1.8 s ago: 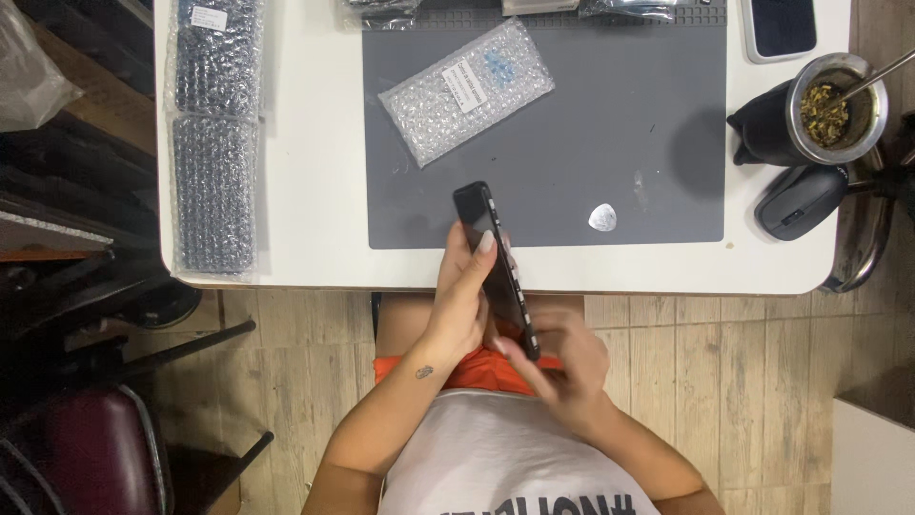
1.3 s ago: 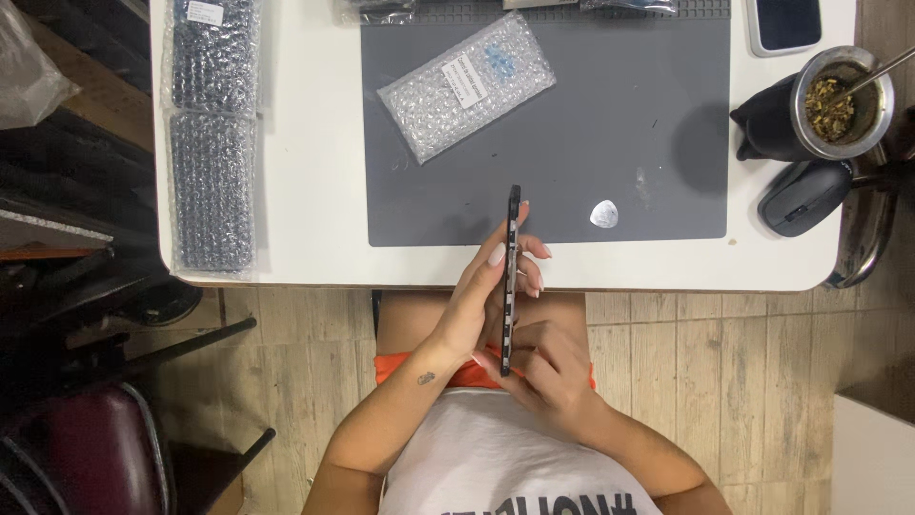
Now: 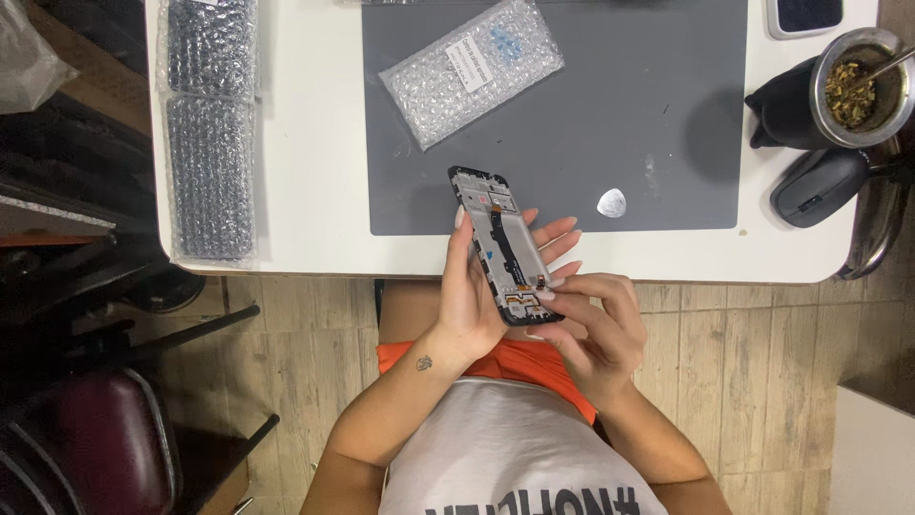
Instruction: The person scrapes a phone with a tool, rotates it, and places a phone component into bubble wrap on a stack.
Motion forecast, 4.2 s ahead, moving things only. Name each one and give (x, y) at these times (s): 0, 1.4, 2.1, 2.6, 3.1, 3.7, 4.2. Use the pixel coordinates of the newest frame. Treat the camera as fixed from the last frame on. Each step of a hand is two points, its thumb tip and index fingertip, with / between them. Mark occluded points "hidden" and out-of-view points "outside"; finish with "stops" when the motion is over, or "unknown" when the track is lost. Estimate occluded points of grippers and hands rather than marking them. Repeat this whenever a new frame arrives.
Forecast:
phone screen assembly: (506, 246) (638, 239) (675, 266) (617, 249) (520, 213) (490, 195) hidden
bubble wrap sleeve with printed label: (472, 73) (472, 73) (496, 205) (527, 223) (517, 215) (489, 196) outside
left hand: (461, 216)/(535, 207) (498, 116)/(466, 4) (496, 226)/(488, 162) (539, 250)/(521, 172) (530, 243)/(488, 161) (496, 249)/(483, 180) (246, 1)/outside
right hand: (528, 332)/(542, 296) (668, 253)/(688, 216) (696, 293)/(775, 260) (615, 258)/(696, 201) (520, 242)/(530, 209) (591, 195)/(585, 160) (668, 214)/(653, 207)

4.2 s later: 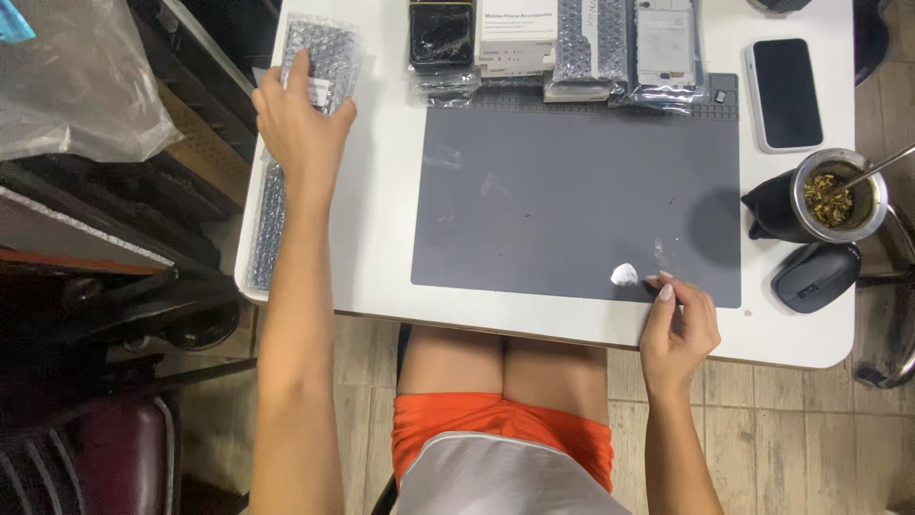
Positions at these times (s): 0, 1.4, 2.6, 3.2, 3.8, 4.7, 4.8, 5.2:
bubble wrap sleeve with printed label: (312, 83) (316, 105) stops
phone screen assembly: hidden hidden (583, 286) (574, 340) (541, 285) (611, 260) (620, 256) (587, 268)
bubble wrap sleeve with handwritten label: (590, 39) (590, 39) (584, 287) (572, 344) (542, 286) (472, 239) (454, 226) (424, 226)
left hand: (348, 104)/(302, 53) (592, 109)/(633, 45) (516, 310)/(518, 297) (527, 371)/(575, 336) (538, 323)/(526, 248) (463, 266)/(451, 212) (452, 259)/(428, 206) (470, 246)/(447, 216)
right hand: (673, 289)/(660, 283) (683, 293)/(670, 291) (633, 277)/(633, 275) (607, 332)/(603, 328) (603, 311)/(606, 298) (676, 282)/(666, 281) (683, 282)/(675, 282) (646, 286)/(643, 274)

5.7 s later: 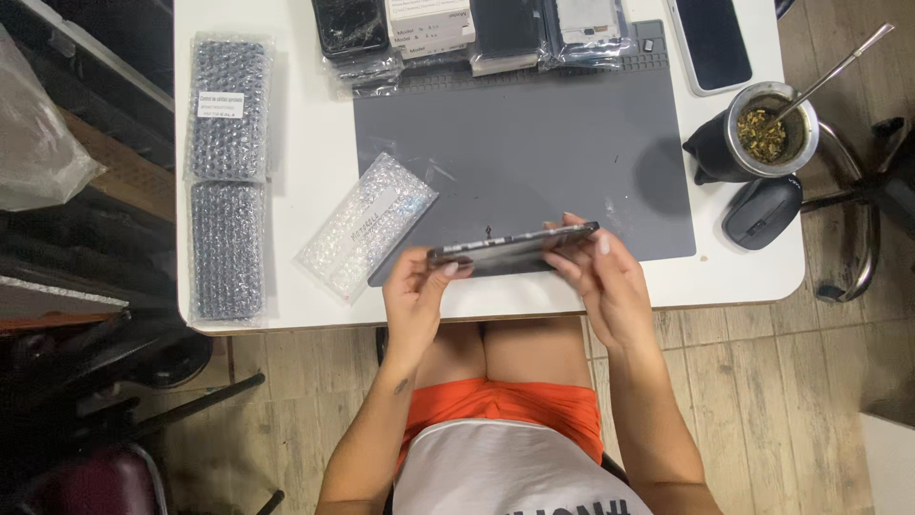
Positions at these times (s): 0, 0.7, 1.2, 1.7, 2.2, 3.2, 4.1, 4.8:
phone screen assembly: (512, 249) (512, 254) (477, 245) (471, 260) (468, 276) (479, 294) (468, 325) (446, 256)
metal pry pick: (580, 239) (580, 239) (580, 239) (580, 239) (577, 244) (531, 317) (535, 367) (501, 273)
left hand: (452, 264)/(446, 252) (443, 262)/(452, 243) (474, 264)/(442, 212) (459, 245)/(449, 213) (456, 255)/(448, 223) (481, 277)/(468, 245) (505, 335)/(498, 315) (476, 261)/(471, 252)
right hand: (600, 241)/(569, 220) (578, 254)/(594, 206) (532, 297)/(564, 269) (509, 343)/(533, 317) (567, 247)/(589, 232) (554, 311)/(541, 339) (549, 349)/(533, 379) (504, 275)/(508, 272)

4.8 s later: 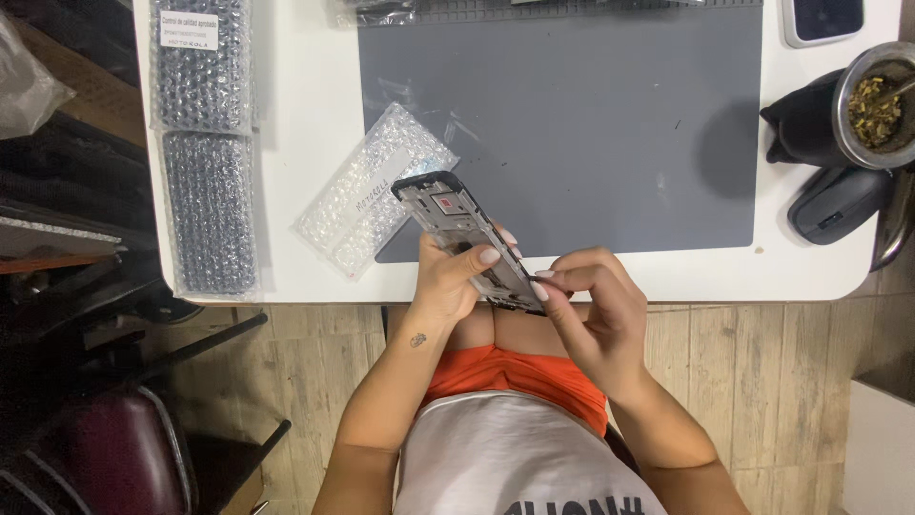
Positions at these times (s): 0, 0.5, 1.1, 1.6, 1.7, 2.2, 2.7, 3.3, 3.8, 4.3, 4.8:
phone screen assembly: (469, 243) (455, 218) (452, 126) (472, 133) (480, 137) (480, 145) (478, 152) (478, 160) (480, 139) (481, 147) (480, 151)
metal pry pick: (538, 279) (532, 238) (545, 146) (553, 166) (556, 167) (556, 153) (556, 161) (558, 163) (562, 138) (557, 161) (554, 169)
left hand: (504, 251)/(498, 238) (498, 233)/(475, 218) (499, 144)/(468, 125) (493, 151)/(495, 142) (498, 158)/(499, 148) (508, 153)/(510, 144) (518, 172)/(502, 151) (519, 169)/(509, 151) (532, 152)/(522, 141) (529, 172)/(519, 154) (528, 180)/(519, 155)
right hand: (541, 281)/(546, 278) (537, 235)/(543, 238) (553, 146)/(557, 135) (563, 145)/(563, 145) (569, 149)/(568, 146) (582, 144)/(563, 135) (584, 148)/(567, 148) (570, 149)/(565, 152) (570, 130)/(570, 130) (576, 138)/(570, 179) (574, 153)/(567, 188)

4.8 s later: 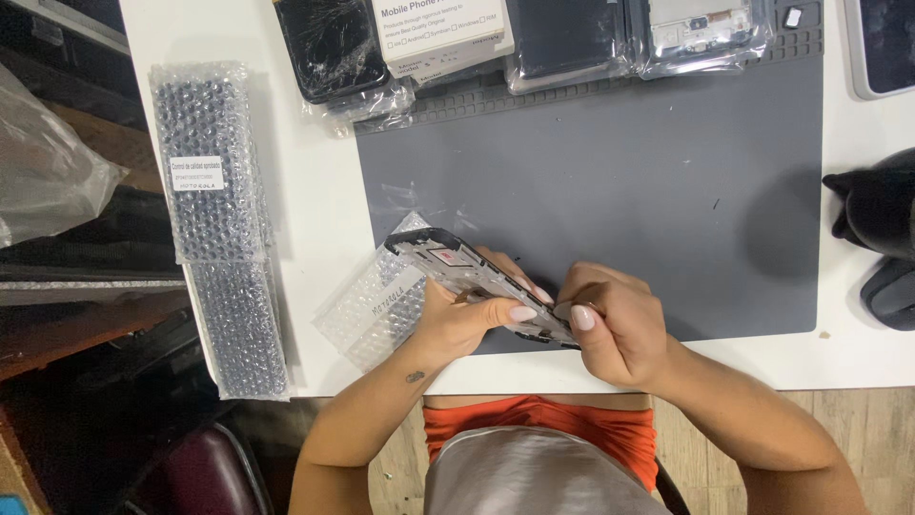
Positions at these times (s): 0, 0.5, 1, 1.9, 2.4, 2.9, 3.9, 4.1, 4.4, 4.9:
metal pry pick: (563, 310) (559, 303) (560, 307) (562, 311) (558, 308) (561, 313) (558, 293) stops
left hand: (537, 316)/(525, 291) (539, 307)/(523, 294) (542, 312)/(530, 300) (540, 308)/(527, 296) (537, 309)/(526, 291) (537, 306)/(526, 293) (535, 291)/(530, 268) (527, 293)/(519, 263) stops
right hand: (582, 303)/(579, 329) (577, 300)/(572, 321) (579, 302)/(574, 322) (583, 310)/(575, 330) (579, 307)/(575, 328) (581, 311)/(574, 330) (578, 285)/(574, 319) stops

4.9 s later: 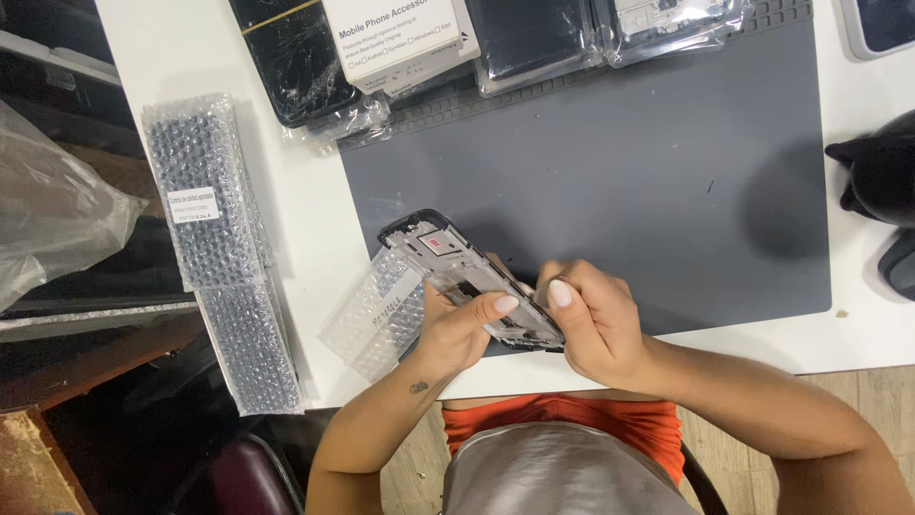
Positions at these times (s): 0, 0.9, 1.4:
right hand: (559, 283)/(556, 320) (558, 289)/(555, 324) (539, 286)/(572, 320)

